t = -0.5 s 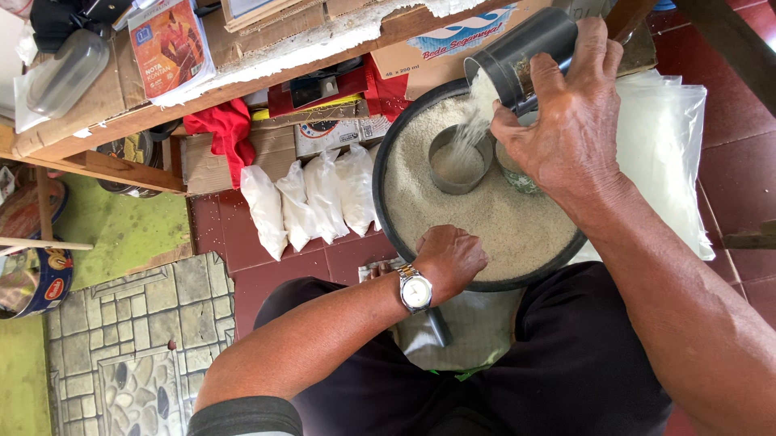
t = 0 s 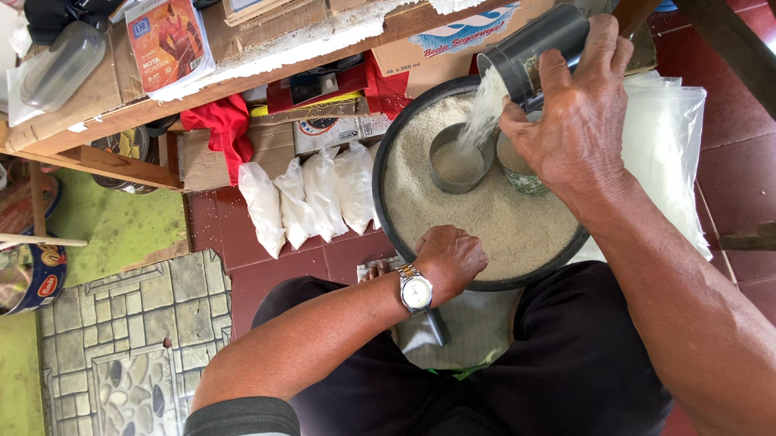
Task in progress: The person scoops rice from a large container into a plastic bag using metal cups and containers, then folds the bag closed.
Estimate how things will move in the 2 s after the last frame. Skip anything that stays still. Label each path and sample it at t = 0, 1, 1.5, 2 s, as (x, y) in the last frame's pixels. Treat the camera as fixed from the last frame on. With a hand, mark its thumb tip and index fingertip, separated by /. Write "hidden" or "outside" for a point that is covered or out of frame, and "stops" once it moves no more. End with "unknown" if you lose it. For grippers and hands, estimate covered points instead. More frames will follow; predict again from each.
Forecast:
left hand: (444, 267)/(454, 280) (427, 264)/(432, 281) (422, 268)/(432, 282) (424, 271)/(434, 285)

